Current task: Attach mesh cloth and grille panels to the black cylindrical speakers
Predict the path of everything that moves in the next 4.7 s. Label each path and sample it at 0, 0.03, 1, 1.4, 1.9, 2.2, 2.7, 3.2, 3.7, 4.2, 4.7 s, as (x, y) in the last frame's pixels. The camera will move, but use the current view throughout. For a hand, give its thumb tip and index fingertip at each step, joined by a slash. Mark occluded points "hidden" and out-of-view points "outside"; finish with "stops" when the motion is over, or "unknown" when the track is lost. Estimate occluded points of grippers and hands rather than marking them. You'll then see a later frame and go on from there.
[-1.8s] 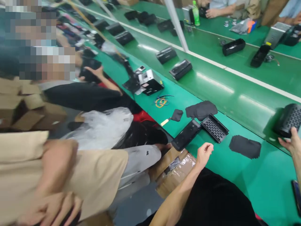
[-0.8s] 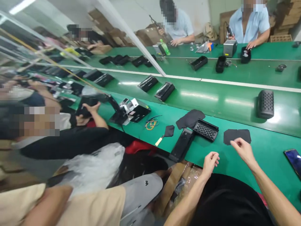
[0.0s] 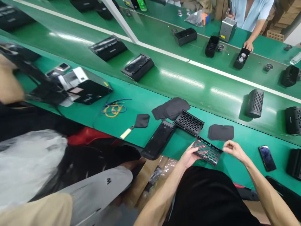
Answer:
black perforated grille panel: (207, 151) (208, 151) (216, 157) (213, 159) (216, 158) (218, 159) (217, 159) (215, 156) (216, 155) (214, 156) (183, 164)
black mesh cloth sheet: (221, 132) (221, 132) (217, 153) (213, 160) (216, 159) (218, 160) (217, 159) (215, 157) (216, 155) (215, 156) (183, 166)
left hand: (199, 149)/(200, 143) (200, 150)/(201, 143) (216, 152)/(214, 151) (206, 153)/(205, 149) (207, 149)/(204, 149) (207, 152)/(205, 148) (206, 150)/(204, 148) (204, 149)/(203, 146) (204, 149)/(203, 145) (201, 151)/(202, 145) (164, 170)/(164, 166)
right hand: (222, 147)/(225, 148) (221, 143)/(224, 145) (228, 151)/(221, 154) (220, 156)/(223, 156) (226, 152)/(228, 153) (230, 154)/(231, 152) (230, 153)/(231, 153) (229, 151)/(230, 152) (230, 149)/(231, 150) (228, 150)/(229, 149) (192, 156)/(197, 150)

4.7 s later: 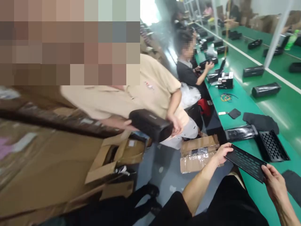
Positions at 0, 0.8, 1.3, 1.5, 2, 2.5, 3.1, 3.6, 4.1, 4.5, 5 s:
black perforated grille panel: (245, 163) (228, 161) (236, 165) (243, 165) (270, 178) outside (288, 207) outside outside outside outside
black mesh cloth sheet: (245, 164) (228, 162) (236, 165) (243, 165) (269, 179) outside (287, 208) outside outside outside hidden
left hand: (234, 151)/(232, 149) (217, 155)/(216, 151) (225, 157)/(223, 153) (231, 157)/(230, 153) (259, 163)/(257, 158) (296, 191)/(290, 182) outside/(298, 217) outside outside outside outside
right hand: (260, 166)/(262, 168) (240, 160)/(246, 165) (250, 166)/(252, 167) (258, 169)/(260, 168) (295, 195)/(289, 200) outside outside outside unknown

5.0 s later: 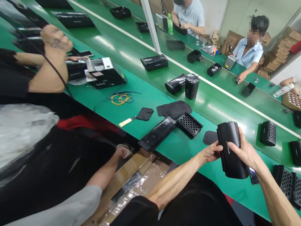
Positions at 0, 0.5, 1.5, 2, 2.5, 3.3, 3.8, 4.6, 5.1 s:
black cylindrical speaker: (233, 149) (231, 146) (227, 149) (232, 148) (223, 158) (220, 165) (214, 168) (210, 172) (242, 124)
black perforated grille panel: (222, 151) (221, 153) (220, 158) hidden hidden (216, 175) (211, 177) (211, 171) (245, 123)
left hand: (222, 149)/(230, 141) (225, 147)/(227, 135) (216, 144)/(220, 126) (216, 143)/(222, 138) (226, 159)/(223, 139) (214, 161)/(214, 144) (212, 157)/(208, 148) (210, 157)/(204, 145) unknown
right hand: (228, 143)/(239, 128) (232, 156)/(244, 134) (238, 168)/(245, 152) (243, 167)/(257, 149) (231, 172)/(237, 150) (238, 181)/(242, 164) (232, 174)/(231, 167) (227, 181)/(225, 172) (241, 123)/(240, 123)

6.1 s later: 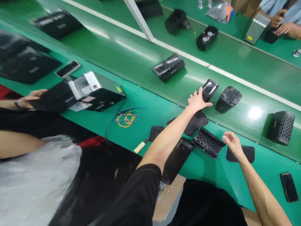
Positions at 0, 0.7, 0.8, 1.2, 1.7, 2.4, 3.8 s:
black cylindrical speaker: (207, 92) (210, 176) (216, 192) (235, 193) (237, 200) (240, 206) (240, 206)
black perforated grille panel: (208, 143) (209, 140) (210, 142) (244, 162) (252, 181) (252, 181) (258, 193)
black mesh cloth sheet: (243, 154) (243, 154) (243, 154) (243, 154) (239, 151) (262, 183) (257, 192)
left hand: (210, 105)/(200, 89) (194, 191)/(202, 162) (199, 206)/(212, 178) (220, 200)/(235, 186) (230, 198)/(235, 185) (256, 174)/(255, 171) (251, 182)/(245, 168)
right hand: (224, 137)/(225, 136) (222, 147)/(225, 147) (224, 146)/(224, 144) (259, 168)/(256, 165) (250, 158)/(251, 157) (271, 173)/(269, 173) (278, 199)/(269, 191)

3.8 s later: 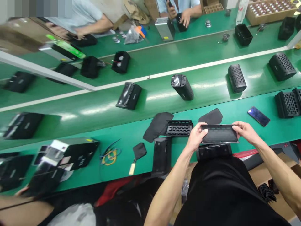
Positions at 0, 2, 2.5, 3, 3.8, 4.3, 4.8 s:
black cylindrical speaker: (214, 151) (214, 151) (214, 151) (211, 151) (234, 134) (229, 136) (215, 129)
black perforated grille panel: (219, 134) (215, 141) (208, 130) (187, 138) (197, 146) (192, 145) (198, 136)
black mesh cloth sheet: (219, 134) (215, 142) (208, 130) (188, 137) (198, 145) (194, 144) (200, 135)
right hand: (232, 127)/(231, 128) (228, 133)/(228, 132) (222, 131)/(227, 131) (221, 159)/(210, 142) (234, 136)/(241, 124) (227, 136)/(237, 124) (216, 128)/(224, 107)

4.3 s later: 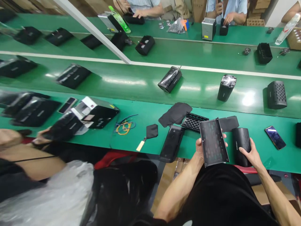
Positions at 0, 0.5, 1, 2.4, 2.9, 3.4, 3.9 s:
black cylindrical speaker: (242, 147) (239, 137) (219, 139) (245, 130) (244, 137) (247, 140) (242, 140)
black perforated grille panel: (214, 143) (221, 136) (218, 138) hidden hidden (238, 149) (233, 149)
black mesh cloth sheet: (214, 143) (222, 136) hidden hidden hidden hidden hidden
left hand: (201, 139)/(220, 130) (216, 135)/(227, 129) (217, 135)/(226, 123) (220, 128)/(219, 111) (233, 146)/(228, 115) (225, 139)/(221, 118) (222, 136)/(219, 123)
right hand: (240, 146)/(251, 138) (244, 134)/(252, 118) (227, 135)/(238, 115) (256, 143)/(264, 121) (248, 150)/(248, 125) (253, 148)/(258, 134) (251, 153)/(255, 139)

